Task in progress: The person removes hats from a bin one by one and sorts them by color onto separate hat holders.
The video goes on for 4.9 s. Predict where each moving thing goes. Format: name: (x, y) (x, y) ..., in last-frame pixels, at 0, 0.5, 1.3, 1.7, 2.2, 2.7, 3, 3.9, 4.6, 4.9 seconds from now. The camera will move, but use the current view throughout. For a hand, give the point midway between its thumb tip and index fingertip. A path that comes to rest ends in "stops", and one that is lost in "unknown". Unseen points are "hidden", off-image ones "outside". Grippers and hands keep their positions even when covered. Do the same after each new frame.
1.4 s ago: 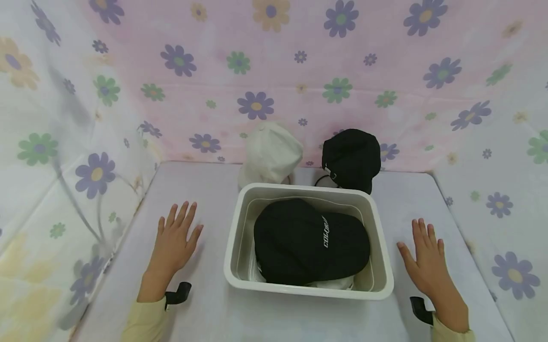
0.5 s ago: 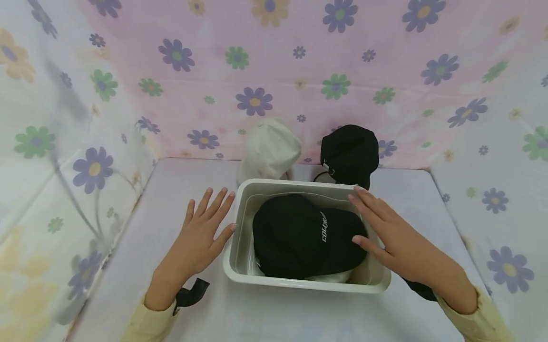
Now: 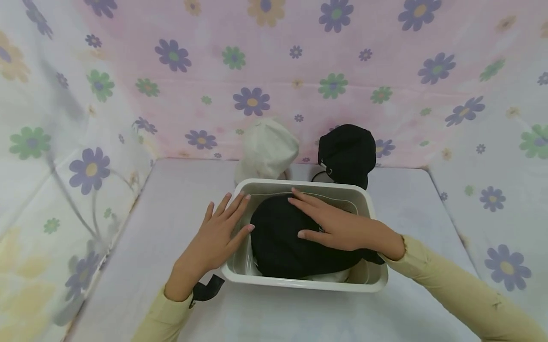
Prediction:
black cap with white lettering: (300, 243) (300, 243) (300, 241) (301, 242) (303, 240) (305, 230) (309, 220) (360, 132) (360, 114) (349, 128)
right hand: (288, 217) (267, 216) (263, 221) (261, 218) (268, 219) (286, 204) (302, 192) (385, 97) (370, 83) (351, 100)

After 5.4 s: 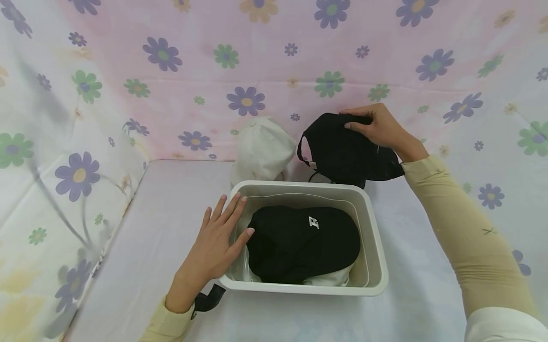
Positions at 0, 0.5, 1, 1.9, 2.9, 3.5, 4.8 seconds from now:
right hand: (336, 120) (331, 131) (335, 131) (355, 131) (388, 150) (382, 157) (378, 163)

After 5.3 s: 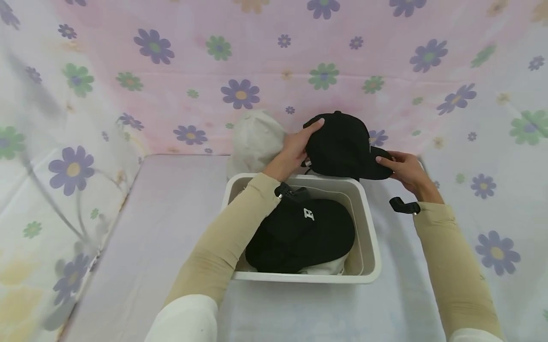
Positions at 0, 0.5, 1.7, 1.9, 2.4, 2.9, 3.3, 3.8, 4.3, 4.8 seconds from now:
left hand: (315, 127) (307, 132) (313, 144) (312, 145) (314, 143) (313, 138) (307, 143) (289, 148) (240, 177) (231, 199)
right hand: (375, 153) (375, 155) (368, 159) (369, 159) (369, 160) (372, 155) (385, 148) (369, 148) (323, 172) (279, 198)

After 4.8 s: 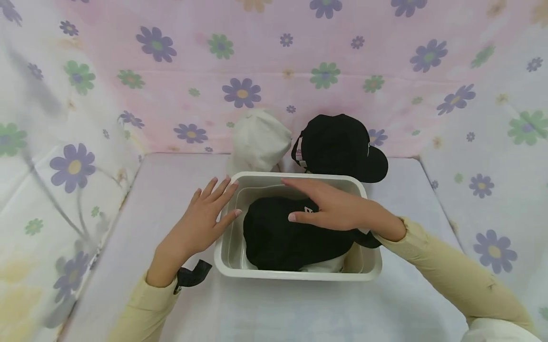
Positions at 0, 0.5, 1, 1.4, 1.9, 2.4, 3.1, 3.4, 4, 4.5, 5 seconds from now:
black cap with white R logo: (295, 236) (295, 236) (295, 236) (296, 242) (297, 239) (300, 235) (309, 203) (327, 172) (372, 101) (367, 116) (345, 137)
left hand: (232, 199) (238, 209) (241, 209) (242, 212) unknown
right hand: (280, 199) (265, 220) (255, 223) (252, 228) (262, 222) (274, 211) (307, 176) (340, 141) (402, 62) (365, 86) (341, 106)

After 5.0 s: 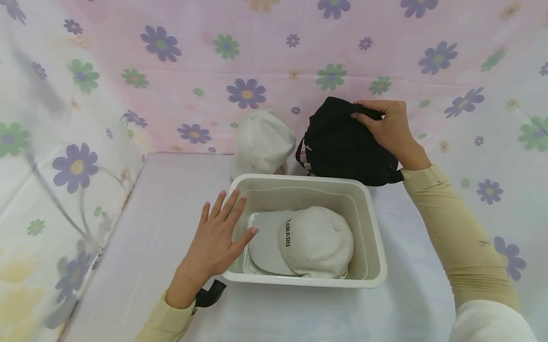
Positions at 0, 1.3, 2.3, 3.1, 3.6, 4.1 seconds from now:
right hand: (347, 108) (337, 121) (339, 128) (356, 144) (387, 153) (390, 152)

